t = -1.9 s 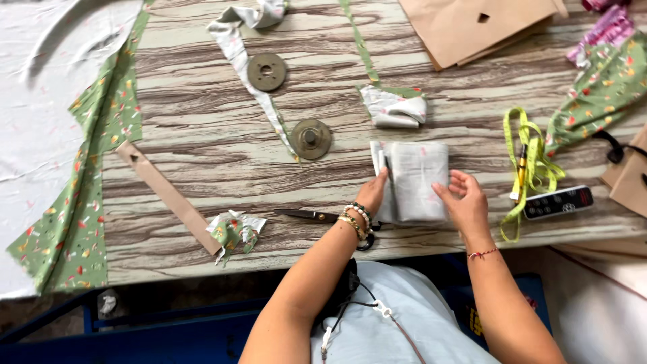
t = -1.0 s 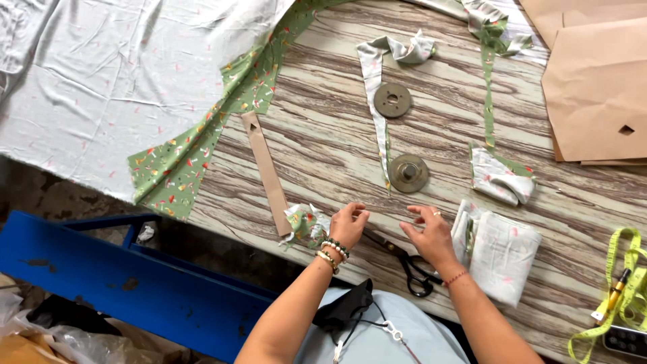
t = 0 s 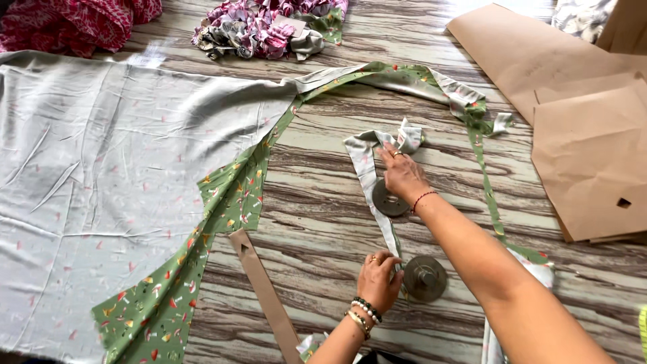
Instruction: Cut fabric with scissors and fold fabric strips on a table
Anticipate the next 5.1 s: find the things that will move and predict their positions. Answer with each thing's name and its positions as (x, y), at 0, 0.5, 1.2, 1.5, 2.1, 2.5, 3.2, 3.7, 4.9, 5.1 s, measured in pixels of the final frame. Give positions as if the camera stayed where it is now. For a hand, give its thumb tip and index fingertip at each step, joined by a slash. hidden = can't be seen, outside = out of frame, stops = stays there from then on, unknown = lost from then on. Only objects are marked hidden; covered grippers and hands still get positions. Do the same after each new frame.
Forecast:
long white and green fabric strip: (366, 172) (374, 214) (387, 233) (395, 240) (347, 260) (337, 267) (337, 265) (337, 265) (337, 278) (337, 277)
black tailor scissors: (376, 359) (376, 359) (376, 359) (376, 359) (376, 359) (376, 359) outside outside (445, 352) (445, 352)
left hand: (401, 272)/(400, 262) (378, 214)/(380, 223) (374, 204)/(380, 198) (361, 180)/(362, 174) (318, 192)/(321, 187) (310, 198)/(307, 200) (336, 361)/(332, 351) outside/(337, 360) outside/(364, 352) outside/(369, 361)
right hand: (388, 171)/(376, 148) (385, 240)/(385, 239) (402, 308)/(411, 307) (420, 324)/(428, 323) (388, 353)/(389, 350) outside/(368, 362) outside/(402, 348) (411, 352)/(410, 343) (381, 347)/(385, 342) (384, 346)/(388, 343)

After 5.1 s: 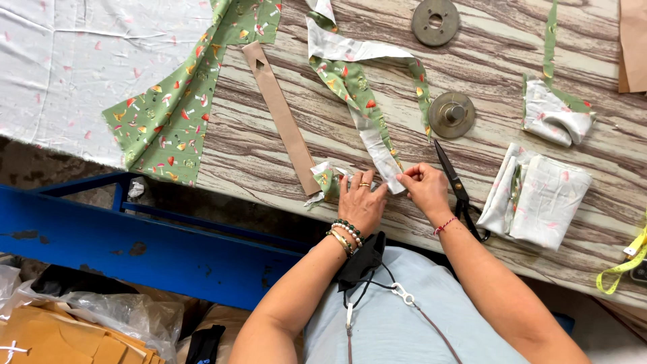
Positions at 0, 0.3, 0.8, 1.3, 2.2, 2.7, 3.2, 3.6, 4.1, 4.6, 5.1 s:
long white and green fabric strip: (362, 109) (364, 109) (371, 128) (367, 124) (368, 115) (370, 127) (370, 114) (364, 101) stops
left hand: (383, 201)/(385, 185) (355, 144)/(353, 131) (350, 55)/(342, 35) (343, 43)/(349, 38) (342, 36)/(340, 35) (351, 62)/(342, 64) (365, 90)/(355, 65) (364, 85)/(354, 58) (362, 77)/(351, 49) (351, 48)/(340, 28) (354, 50)/(341, 28)
right hand: (401, 178)/(404, 175) (402, 182)/(407, 180) (404, 206)/(408, 202) (403, 201)/(409, 202) (407, 195)/(412, 198) (408, 196)/(418, 193) (428, 64)/(441, 57) (318, 10)/(334, 3) (361, 2)/outside (374, 4)/outside (372, 15)/(375, 8)

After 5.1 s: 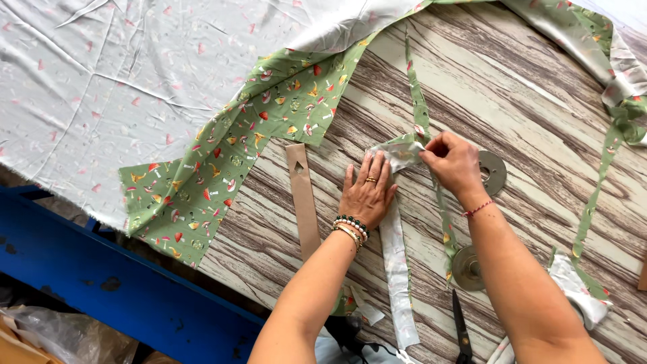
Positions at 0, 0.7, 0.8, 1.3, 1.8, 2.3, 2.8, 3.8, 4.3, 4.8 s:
long white and green fabric strip: (393, 248) (395, 248) (395, 248) (395, 248) (395, 248) (395, 248) (393, 256) (390, 259) (388, 256) (389, 266)
flat metal disc weight with hole: (485, 173) (480, 174) (480, 176) (442, 176) (414, 161) stops
left hand: (397, 187)/(389, 161) (397, 188)/(388, 163) (397, 188)/(389, 163) (396, 187)/(390, 161) (399, 192)/(392, 167) (405, 286)/(400, 261) (387, 331)/(390, 318) (394, 356)/(390, 351) (393, 356)/(390, 349) (397, 362)/(392, 360)
right hand: (423, 155)/(427, 150) (462, 194)/(487, 151) (465, 193)/(489, 151) (438, 168)/(454, 160) (451, 166)/(462, 157) (471, 359)/(476, 349) (399, 329)/(410, 322) (393, 324)/(399, 322) (390, 314)/(397, 310) (402, 321)/(407, 318)

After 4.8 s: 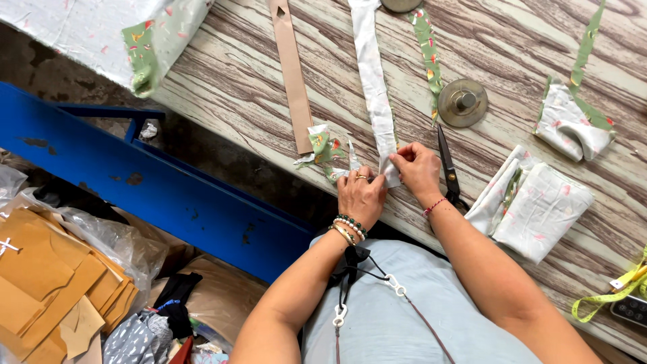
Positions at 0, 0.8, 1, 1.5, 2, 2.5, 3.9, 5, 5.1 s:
black tailor scissors: (450, 174) (450, 174) (450, 174) (450, 174) (450, 174) (450, 174) (450, 174) (428, 137) (426, 122)
left hand: (386, 189)/(381, 184) (390, 190)/(387, 182) (391, 191)/(389, 182) (394, 184)/(392, 181) (397, 181)/(396, 180) (396, 176)/(395, 175) (391, 169)/(392, 131) (395, 172)/(394, 134) (393, 174)/(394, 134)
right hand: (393, 157)/(398, 155) (400, 155)/(402, 153) (394, 159)/(403, 156) (400, 165)/(406, 158) (392, 148)/(399, 138) (394, 135)/(400, 122) (411, 124)/(421, 117) (422, 169)/(427, 171) (421, 142)/(431, 149)

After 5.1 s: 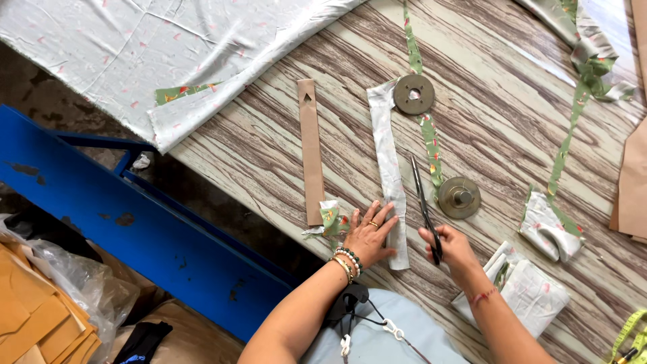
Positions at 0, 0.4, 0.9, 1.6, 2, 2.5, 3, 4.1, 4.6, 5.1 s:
long white and green fabric strip: (388, 172) (388, 172) (388, 172) (388, 172) (388, 172) (388, 172) (388, 172) (379, 182) (365, 196) (379, 195)
black tailor scissors: (425, 209) (411, 150) (402, 135) (399, 126) (399, 125) (399, 123) (440, 236) stops
left hand: (392, 253)/(396, 218) (392, 252)/(398, 216) (392, 251)/(398, 216) (393, 252)/(398, 216) (393, 251)/(397, 216) (390, 252)/(397, 217) (389, 252)/(394, 219) (387, 200)/(380, 199) (340, 103)/(343, 105) (372, 108)/(373, 104)
right hand: (422, 230)/(429, 236) (402, 177)/(414, 185) (393, 161)/(405, 173) (391, 149)/(403, 162) (389, 148)/(404, 160) (391, 142)/(406, 155) (432, 264)/(451, 265) (388, 276)/(396, 276) (393, 297)/(396, 290) (389, 287)/(394, 281)

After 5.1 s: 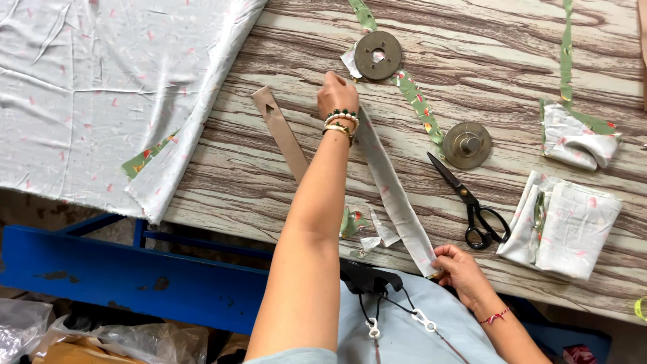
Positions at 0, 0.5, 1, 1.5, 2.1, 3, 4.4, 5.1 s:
long white and green fabric strip: (386, 182) (383, 172) (382, 169) (388, 180) (389, 184) (391, 186) (387, 184) (394, 187)
black tailor scissors: (466, 194) (466, 194) (466, 194) (466, 194) (466, 194) (466, 194) (506, 312) (518, 341)
left hand: (343, 91)/(342, 87) (361, 135)/(353, 125) (399, 244)/(396, 241) (406, 250)/(398, 247) (410, 252)/(402, 248) (422, 249)/(417, 250) (436, 260)/(431, 252) (443, 261)/(436, 254)
right hand: (432, 264)/(434, 256) (433, 255)/(438, 249) (410, 203)/(414, 204) (421, 250)/(430, 245) (428, 256)/(429, 248) (431, 264)/(435, 253) (541, 337)/(513, 326) (560, 363)/outside

